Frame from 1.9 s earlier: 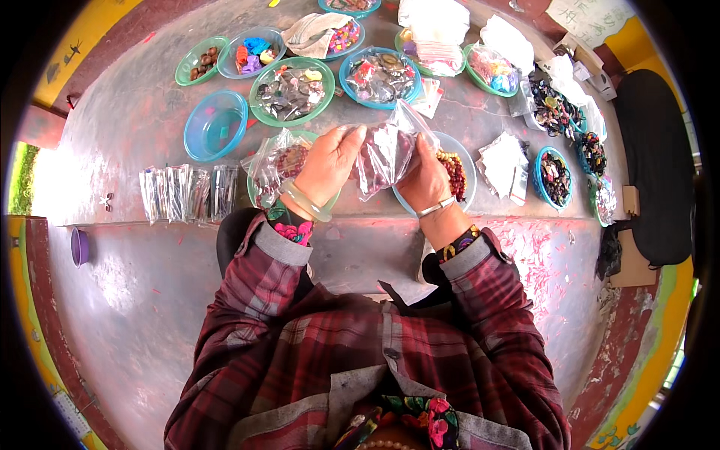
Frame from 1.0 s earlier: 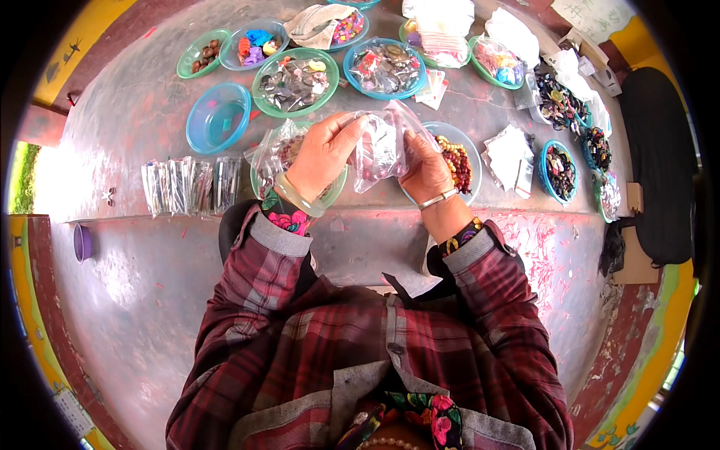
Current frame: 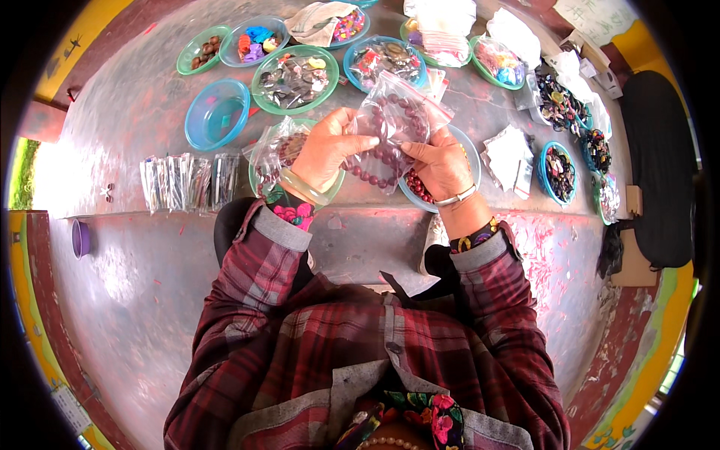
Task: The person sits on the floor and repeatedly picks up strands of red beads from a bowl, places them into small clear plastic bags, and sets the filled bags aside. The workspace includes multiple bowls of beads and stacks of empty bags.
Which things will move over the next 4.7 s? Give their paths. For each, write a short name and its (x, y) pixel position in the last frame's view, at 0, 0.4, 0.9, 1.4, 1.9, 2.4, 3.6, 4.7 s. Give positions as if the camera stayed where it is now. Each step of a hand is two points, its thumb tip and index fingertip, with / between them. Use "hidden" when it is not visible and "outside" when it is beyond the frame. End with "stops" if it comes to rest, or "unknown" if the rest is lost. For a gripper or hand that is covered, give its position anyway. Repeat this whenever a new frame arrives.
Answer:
clear zip bag of dark red bead bracelets: (390, 135) (381, 145) (247, 125) (262, 156) (274, 157) (282, 155) (273, 157) (273, 157)
left hand: (372, 136)/(375, 120) (371, 136)/(380, 127) (233, 118)/(245, 110) (254, 146)/(260, 144) (266, 153)/(250, 140) (276, 150)/(265, 137) (394, 202)/(398, 192) (392, 214)/(393, 206)
right hand: (405, 144)/(410, 100) (399, 129)/(395, 112) (410, 121)/(394, 121) (401, 134)/(384, 139) (395, 140)/(381, 144) (405, 144)/(393, 148) (522, 177)/(525, 177) (512, 149)/(511, 149)

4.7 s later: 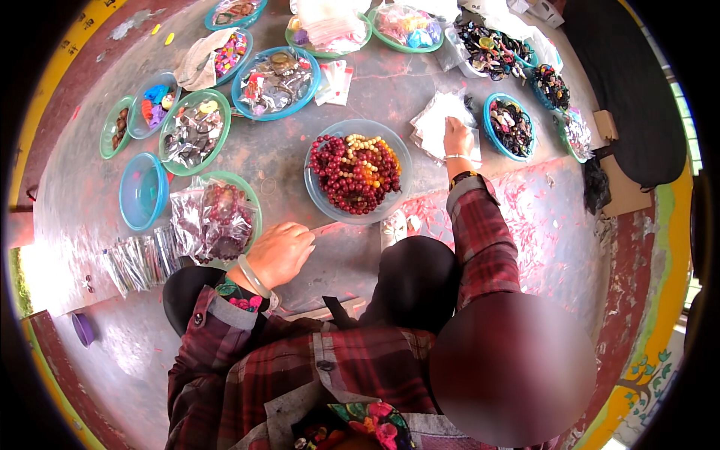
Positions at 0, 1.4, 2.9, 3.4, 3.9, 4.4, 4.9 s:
small clear zip bag: (441, 121) (269, 191) (279, 200) (270, 193) (280, 204) (277, 202) (278, 196)
left hand: (310, 250)/(310, 240) (267, 195)/(277, 193) (267, 197)/(275, 195) (270, 199)/(278, 197) (267, 197)/(274, 196) (272, 196)/(278, 198) (263, 199)/(260, 191)
right hand: (446, 118)/(446, 118) (280, 188)/(279, 182) (283, 198)/(279, 187) (284, 200)/(281, 191) (284, 192)/(284, 192) (283, 198)/(283, 198) (293, 175)/(297, 175)

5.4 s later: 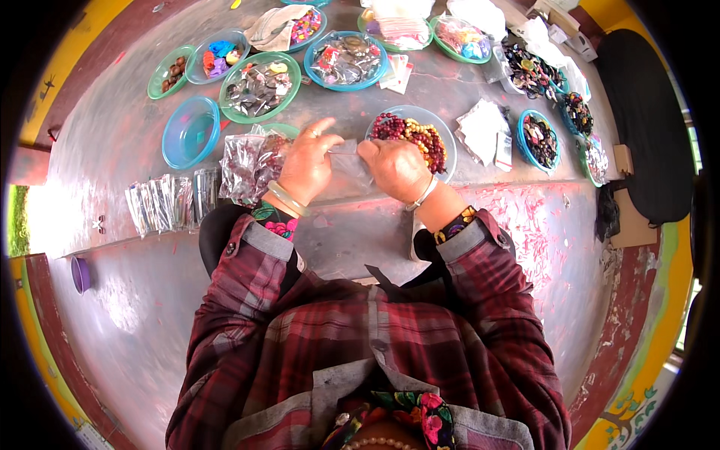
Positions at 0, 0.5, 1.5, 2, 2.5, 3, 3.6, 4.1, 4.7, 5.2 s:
small clear zip bag: (349, 161) (351, 143) (351, 148) (363, 163) (355, 146) (357, 149) (356, 139) (366, 139) (355, 141) (360, 141)
dark red bead bracelet: hidden hidden (397, 111) (363, 130) (364, 132) (361, 145) (357, 147) (365, 149) (355, 151) hidden
dark red bead bracelet: hidden hidden hidden hidden hidden hidden hidden hidden (436, 138) (429, 116)
left hand: (324, 148)/(339, 137) (334, 126)/(332, 125) (332, 136)/(329, 140) (340, 134)/(338, 142) (334, 127)/(336, 132) (344, 132)/(345, 138) (336, 130)/(336, 133) (345, 128)/(346, 130) stops
right hand: (371, 157)/(369, 155) (432, 99)/(429, 97) (402, 109)/(406, 105) (384, 119)/(380, 111) (384, 131)/(383, 122) (370, 144)/(374, 137) (413, 92)/(411, 91) (449, 143)/(456, 138) (437, 135)/(446, 134) (440, 111)/(440, 107)

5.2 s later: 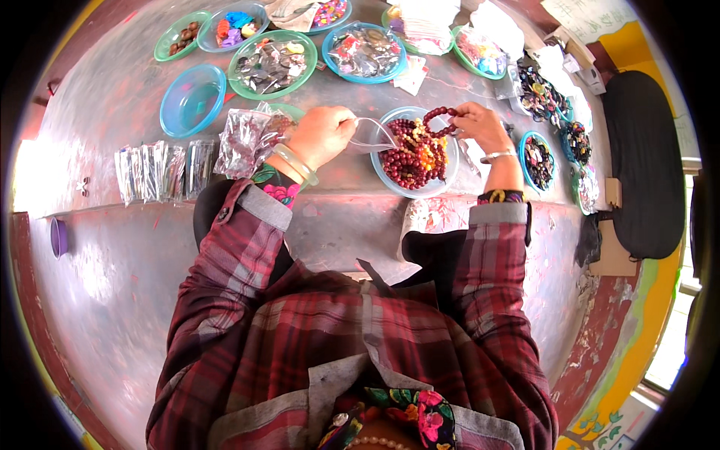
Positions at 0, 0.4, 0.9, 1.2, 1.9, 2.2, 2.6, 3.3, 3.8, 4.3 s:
small clear zip bag: (372, 136) (375, 142) (368, 141) (367, 131) (365, 113) (371, 118) (378, 112) (370, 121) (314, 118) (276, 143)
dark red bead bracelet: hidden hidden hidden (363, 138) (364, 122) (367, 132) (373, 149) (367, 153) (301, 154) (276, 165)
dark red bead bracelet: (441, 121) (390, 121) (373, 133) (369, 126) (362, 110) (370, 120) (377, 115) (374, 117) (314, 123) (277, 138)
left hand: (357, 121)/(353, 125) (360, 125)/(359, 130) (361, 127)/(362, 129) (349, 112)/(354, 120) (336, 96)/(341, 99) (339, 97)/(345, 103) (364, 106)/(388, 116) (355, 109)/(377, 112) (295, 105)/(321, 110) (262, 121)/(266, 107)
right hand: (453, 119)/(453, 115) (416, 118)/(412, 106) (380, 136)/(382, 135) (398, 119)/(395, 93) (398, 111)/(394, 106) (407, 97)/(404, 93) (428, 80)/(411, 77) (417, 87)/(411, 81) (443, 81)/(421, 81) (428, 88)/(409, 92)

